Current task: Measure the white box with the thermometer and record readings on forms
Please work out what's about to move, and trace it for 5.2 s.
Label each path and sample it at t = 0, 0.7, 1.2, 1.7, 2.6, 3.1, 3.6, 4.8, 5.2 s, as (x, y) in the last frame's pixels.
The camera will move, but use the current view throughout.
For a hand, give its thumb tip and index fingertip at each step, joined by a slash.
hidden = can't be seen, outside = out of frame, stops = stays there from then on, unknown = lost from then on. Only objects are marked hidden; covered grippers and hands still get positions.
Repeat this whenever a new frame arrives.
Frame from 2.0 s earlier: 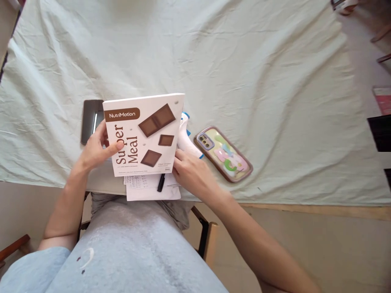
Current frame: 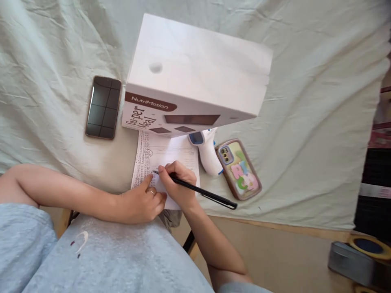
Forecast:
white NutriMotion box: (192, 81) (192, 81) (192, 81) (192, 81) (192, 81) (192, 81) (190, 83) hidden (182, 134)
white and blue infrared thermometer: (207, 150) (207, 150) (207, 150) (207, 150) (207, 150) (207, 150) (207, 150) (208, 140) (265, 180)
black pen: (197, 190) (195, 189) (196, 189) (198, 188) (192, 199) (175, 182) (174, 179) (201, 181) (201, 181)
left hand: (156, 202)/(163, 195) (156, 202)/(163, 196) (157, 202)/(164, 195) (157, 202)/(164, 195) (156, 202)/(165, 195) (154, 181)/(147, 187) (151, 118)/(141, 72) unknown
right hand: (159, 167)/(167, 180) (161, 165)/(168, 179) (162, 165)/(169, 179) (164, 164)/(170, 179) (182, 171)/(177, 171) (196, 175)/(189, 168) (195, 178)/(187, 169) (193, 146)/(203, 138) (226, 181)/(227, 174)

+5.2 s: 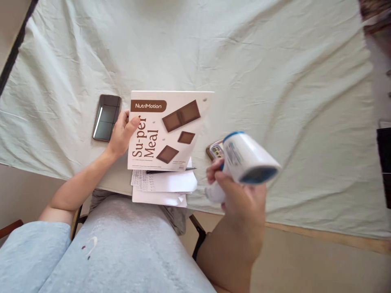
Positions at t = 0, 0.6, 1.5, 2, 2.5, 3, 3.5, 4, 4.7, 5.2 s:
white NutriMotion box: (166, 130) (168, 130) (169, 130) (170, 130) (168, 131) (164, 131) (179, 78) (162, 80) stops
white and blue infrared thermometer: (239, 165) (168, 182) (168, 180) (167, 180) (185, 156) (199, 138) (199, 143) stops
black pen: (160, 172) (160, 172) (160, 172) (160, 172) (160, 172) (163, 171) (166, 170) (243, 208) (184, 175) (184, 175)
left hand: (136, 117)/(138, 116) (138, 121)/(139, 116) (137, 123)/(140, 115) (137, 125)/(141, 115) (135, 123)/(140, 115) (133, 120)/(138, 114) (145, 107)/(137, 72) unknown
right hand: (209, 170)/(212, 164) (159, 189)/(162, 193) stops

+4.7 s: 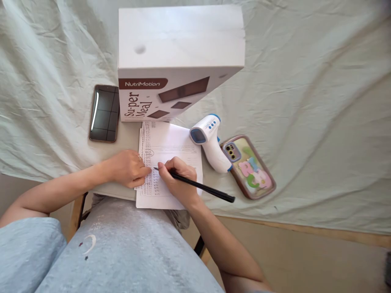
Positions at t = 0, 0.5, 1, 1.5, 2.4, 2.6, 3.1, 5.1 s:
white and blue infrared thermometer: (210, 142) (210, 142) (210, 142) (210, 142) (210, 142) (210, 142) (210, 142) (220, 147)
black pen: (195, 184) (195, 184) (196, 182) (197, 183) (207, 186) (208, 186) (231, 208) (193, 168)
left hand: (145, 175)/(143, 175) (143, 173)/(143, 175) (142, 173)/(143, 175) (142, 173)/(143, 175) (141, 170)/(148, 172) (141, 169)/(147, 171) (141, 172)/(146, 171) (122, 131)/(99, 82)
right hand: (160, 164)/(168, 175) (160, 163)/(169, 177) (162, 163)/(170, 176) (163, 163)/(171, 176) (169, 160)/(177, 173) (167, 160)/(174, 171) (182, 173)/(183, 176) (220, 164)/(223, 156)

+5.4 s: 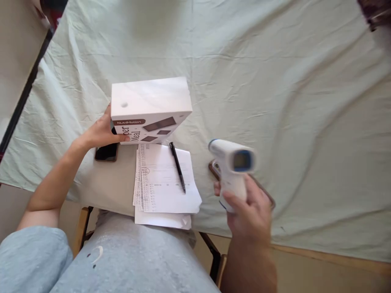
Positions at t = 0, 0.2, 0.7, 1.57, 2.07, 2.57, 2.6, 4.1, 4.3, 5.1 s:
white NutriMotion box: (150, 110) (153, 107) (157, 129) (160, 131) (161, 130) (161, 130) (162, 131) (156, 95) (165, 98) (165, 98)
white and blue infrared thermometer: (232, 169) (246, 185) (183, 192) (160, 188) (160, 188) (159, 189) (161, 190) (198, 158) stops
black pen: (178, 167) (178, 167) (178, 167) (178, 167) (178, 167) (178, 167) (178, 167) (210, 183) (198, 203) (181, 191)
left hand: (127, 136)/(121, 107) (132, 139)/(127, 113) (132, 131)/(130, 126) (133, 134)/(133, 130) unknown
right hand: (222, 186)/(225, 176) (189, 195)/(195, 177) (164, 206)/(166, 198) (150, 199)/(149, 198) (150, 200)/(152, 200) (151, 202)/(153, 202) (152, 202)/(154, 203) (183, 185)/(187, 187) (166, 183)/(167, 183) (155, 175)/(163, 187)

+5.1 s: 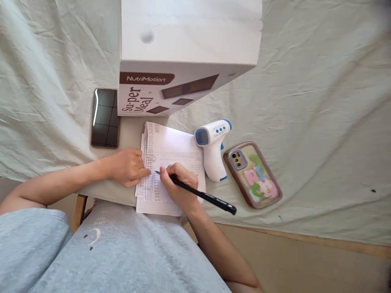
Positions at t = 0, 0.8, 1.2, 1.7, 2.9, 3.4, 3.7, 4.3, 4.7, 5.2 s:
white NutriMotion box: (186, 55) (186, 55) (186, 55) (186, 55) (175, 54) (179, 78) (174, 117) (173, 119) (175, 118) (178, 118)
white and blue infrared thermometer: (213, 146) (213, 146) (213, 146) (213, 146) (213, 146) (213, 146) (213, 146) (221, 140) (218, 215) (171, 184)
black pen: (197, 192) (197, 191) (197, 195) (199, 194) (174, 183) (174, 183) (147, 169) stops
left hand: (142, 176)/(142, 176) (141, 175)/(142, 176) (141, 175)/(142, 176) (140, 175)/(142, 177) (129, 106)/(108, 49) (136, 85)/(147, 89) (141, 120)/(141, 114) (139, 122)/(141, 112) (138, 124)/(141, 111) (140, 128)/(143, 110)
right hand: (162, 167)/(170, 181) (163, 168)/(171, 182) (164, 168)/(173, 183) (167, 167)/(174, 182) (193, 184)/(184, 171) (192, 183)/(188, 167) (199, 180)/(196, 166) (213, 153)/(224, 146) (189, 225)/(179, 207) (152, 191)/(153, 187)

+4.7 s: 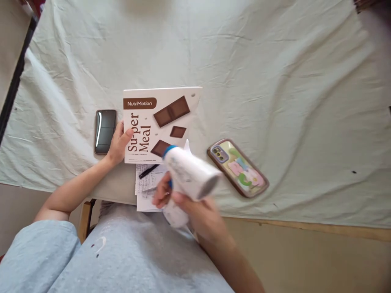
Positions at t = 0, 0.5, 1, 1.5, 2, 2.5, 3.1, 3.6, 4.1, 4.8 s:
white NutriMotion box: (159, 125) (161, 125) (162, 124) (162, 124) (162, 124) (161, 126) (160, 127) (163, 80) (153, 86) (153, 86)
white and blue infrared thermometer: (186, 179) (161, 173) (161, 175) (160, 175) (161, 175) (216, 141) (195, 137) stops
black pen: (148, 171) (148, 171) (148, 171) (148, 171) (148, 171) (148, 171) (148, 171) (158, 174) (167, 173) (187, 180)
left hand: (131, 129)/(133, 122) (132, 131)/(135, 122) (133, 130)/(135, 121) (133, 130)/(136, 121) (133, 132)/(136, 121) (131, 133)/(134, 121) (131, 133)/(132, 123) (133, 118)/(122, 93) unknown
right hand: (169, 191)/(165, 185) (147, 182)/(149, 182) (146, 183)/(150, 184) (144, 182)/(149, 184) (144, 182)/(150, 185) (200, 151)/(213, 146) (186, 153)/(183, 148) (178, 163)/(173, 167) (182, 166)/(177, 169) (154, 168)/(161, 175)

